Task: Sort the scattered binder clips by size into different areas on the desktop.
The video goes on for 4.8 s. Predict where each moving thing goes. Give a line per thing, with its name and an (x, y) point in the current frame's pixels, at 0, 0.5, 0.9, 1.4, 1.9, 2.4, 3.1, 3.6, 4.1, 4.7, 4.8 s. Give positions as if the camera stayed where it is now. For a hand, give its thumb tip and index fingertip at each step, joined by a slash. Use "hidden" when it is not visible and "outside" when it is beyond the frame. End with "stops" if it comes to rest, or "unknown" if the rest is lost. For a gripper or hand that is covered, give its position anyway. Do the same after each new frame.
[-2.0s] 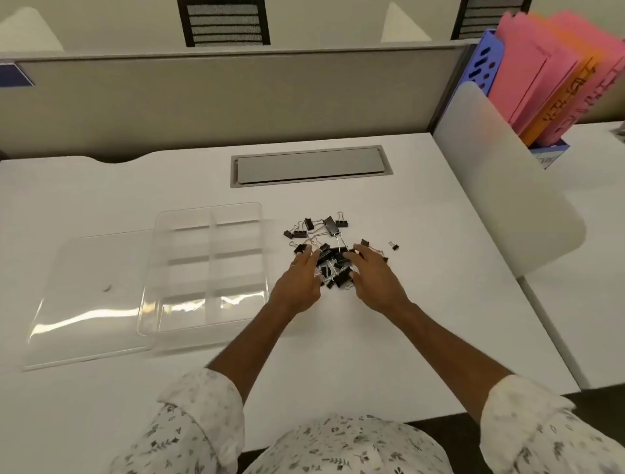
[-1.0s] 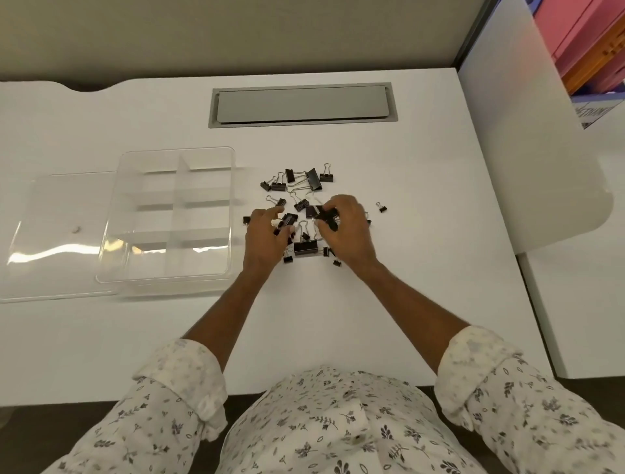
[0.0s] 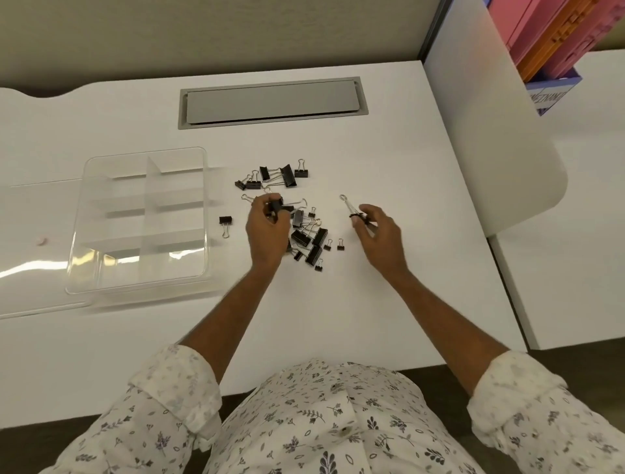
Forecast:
large black binder clip: (275, 206) (373, 250) (377, 269) (372, 266) stops
large black binder clip: (359, 216) (417, 262) (413, 271) stops
large black binder clip: (281, 247) (281, 247) (281, 247) (281, 247) (281, 247) (280, 256) (343, 235) (412, 234) (422, 225) (409, 230) (406, 228)
left hand: (283, 213)/(281, 200) (382, 261)/(367, 241) (390, 281)/(374, 249) (351, 260)/(346, 245) (262, 268)/(264, 250) (259, 278)/(257, 252) (261, 274)/(254, 247) (269, 262)/(257, 237) stops
right hand: (356, 218)/(361, 209) (411, 271)/(419, 256) (408, 280)/(414, 264) (393, 273)/(397, 253) (299, 270)/(290, 245) (274, 265)/(279, 259) (345, 246)/(344, 221) (418, 253)/(397, 232) (435, 232)/(410, 221) (431, 232)/(398, 226) (433, 228)/(402, 215)

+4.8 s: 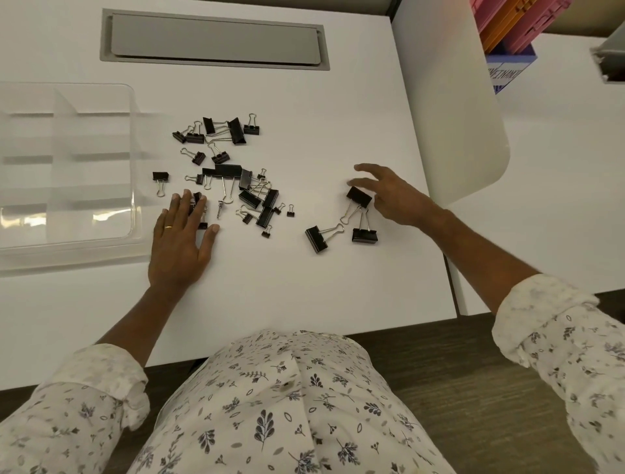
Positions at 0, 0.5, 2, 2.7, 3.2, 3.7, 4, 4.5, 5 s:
large black binder clip: (228, 171) (228, 171) (227, 171) (218, 176) (298, 168) (330, 202) stops
left hand: (212, 226)/(199, 197) (314, 268)/(310, 235) (225, 240)/(211, 209) (224, 241)/(211, 209) (223, 240)/(211, 210) (224, 242)/(211, 211) (224, 243)/(212, 212) (219, 240)/(211, 211) (219, 239)/(208, 210)
right hand: (384, 198)/(355, 182) (351, 243)/(366, 229) (237, 189)/(231, 156) (237, 184)/(226, 161) (311, 175)/(306, 160) (357, 201)/(335, 192) (364, 206)/(336, 189) (264, 225)/(260, 196) (248, 165)/(241, 143)

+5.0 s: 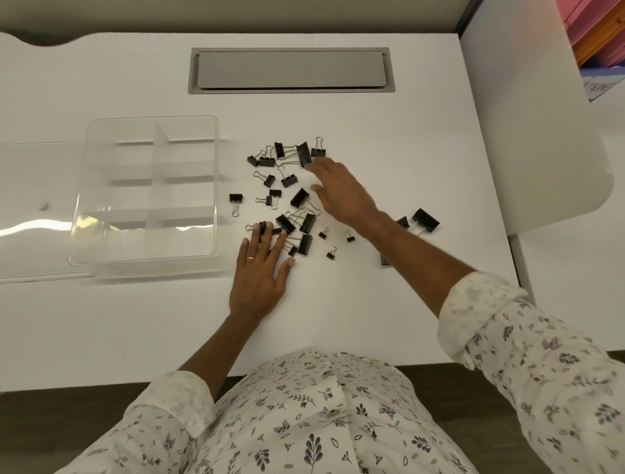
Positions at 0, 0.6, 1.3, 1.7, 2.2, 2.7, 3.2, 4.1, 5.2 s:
large black binder clip: (304, 154) (311, 164) (460, 243) (448, 246) stops
medium black binder clip: (305, 244) (305, 244) (305, 244) (305, 244) (305, 244) (310, 261) (335, 243) (399, 177) (404, 181)
medium black binder clip: (285, 224) (285, 224) (285, 224) (285, 224) (285, 224) (285, 224) (285, 230) (327, 195) (370, 180)
left hand: (286, 259)/(277, 230) (288, 258)/(278, 228) (288, 259)/(279, 230) (289, 260)/(281, 231) (284, 259)/(286, 241) (283, 244)/(275, 221) (285, 239)/(285, 216) (343, 203)/(334, 173) (345, 191)/(337, 165)
right hand: (316, 188)/(311, 167) (318, 175)/(314, 153) (458, 259)/(470, 234) (449, 261)/(459, 234) (421, 257)/(412, 233) (313, 270)/(309, 251) (336, 253)/(338, 228) (396, 191)/(403, 166) (394, 194)/(397, 173)

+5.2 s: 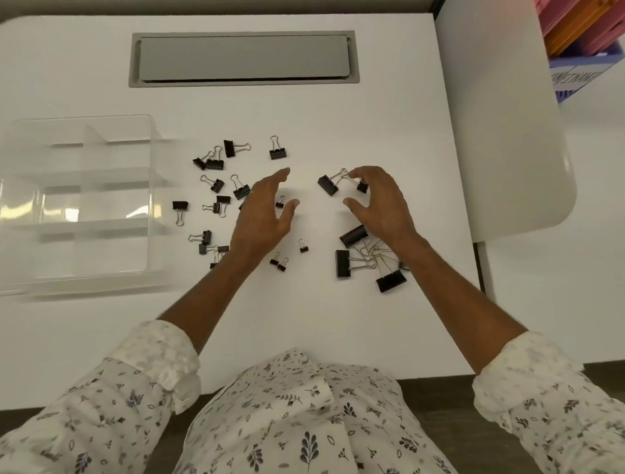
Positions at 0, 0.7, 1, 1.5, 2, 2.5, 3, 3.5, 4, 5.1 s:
medium black binder clip: hidden (243, 219) (246, 221) (255, 222) (315, 156) (330, 156) stops
medium black binder clip: hidden (258, 242) (266, 241) (326, 212) (351, 187) (352, 190) (345, 190) (349, 187) stops
black binder clip: (241, 192) (241, 192) (241, 192) (241, 192) (241, 192) (241, 192) (241, 192) (241, 192) (241, 192) (264, 204)
left hand: (293, 200)/(284, 171) (237, 228)/(244, 205) (243, 232)/(243, 208) (263, 235)/(248, 218) (320, 171)/(312, 143) (322, 161)/(332, 145) (308, 168)/(320, 151) (287, 219)/(285, 196) (228, 266)/(218, 241) (227, 190)/(217, 165)
right hand: (348, 202)/(352, 178) (253, 258)/(259, 234) (268, 256)/(264, 231) (325, 225)/(333, 203) (342, 194)/(352, 186) (344, 195)/(355, 187) (345, 204)/(353, 190) (315, 222)/(318, 207) (271, 267)/(270, 245) (267, 209)/(264, 202)

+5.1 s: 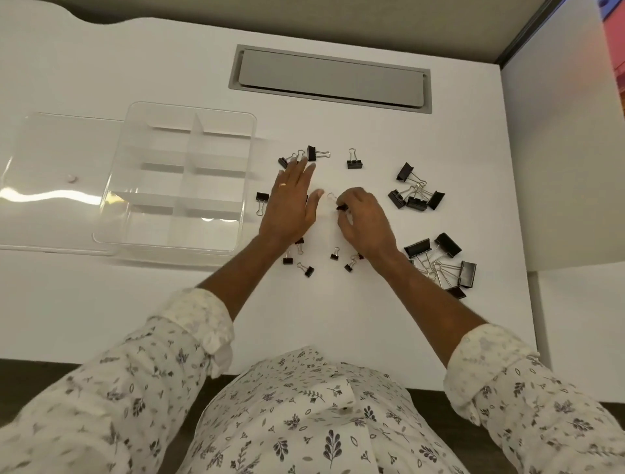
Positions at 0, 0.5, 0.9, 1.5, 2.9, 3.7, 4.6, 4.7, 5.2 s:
black binder clip: (311, 153) (312, 153) (318, 157) (339, 167) stops
black binder clip: (354, 164) (354, 164) (351, 176) (373, 188) (366, 177) stops
black binder clip: (342, 206) (341, 197) (349, 196) (360, 194) stops
black binder clip: hidden hidden hidden hidden (296, 168) (341, 189) stops
left hand: (316, 188)/(309, 165) (304, 164)/(306, 148) (315, 166)/(312, 153) (330, 172)/(336, 166) (289, 252)/(283, 224) (290, 251)/(283, 224) (281, 262)/(269, 235) (276, 270)/(263, 244) (273, 276)/(266, 250)
right hand: (346, 211)/(344, 204) (344, 204)/(340, 187) (360, 198)/(351, 181) (379, 196)/(371, 182) (316, 190)/(293, 174) (360, 196)/(341, 188) (327, 227)/(309, 217) (323, 229)/(307, 221) (302, 251)/(284, 238)

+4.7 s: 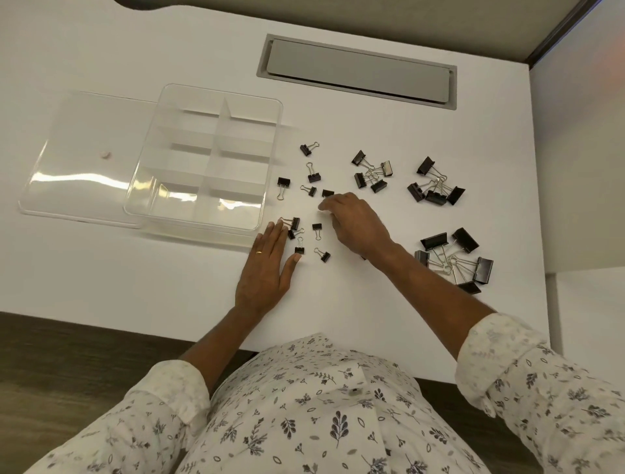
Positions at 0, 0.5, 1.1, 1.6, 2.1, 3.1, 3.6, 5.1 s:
small black binder clip: (283, 182) (283, 182) (283, 182) hidden hidden (368, 224) (364, 231) hidden
small black binder clip: (295, 224) (295, 224) (316, 224) (372, 240) (349, 219) (392, 225) (388, 233) hidden
left hand: (293, 253)/(282, 227) (289, 259)/(284, 234) (306, 228)/(297, 204) (290, 209)/(289, 182) (286, 203)/(294, 195) (372, 233)/(368, 220) (367, 242)/(364, 209) (300, 156)/(307, 146)
right hand: (341, 216)/(326, 208) (319, 236)/(302, 223) (317, 227)/(317, 227) (376, 247)/(376, 232) (356, 229)/(353, 216) (393, 229)/(395, 221) (387, 236)/(392, 231) (346, 213)/(333, 202)

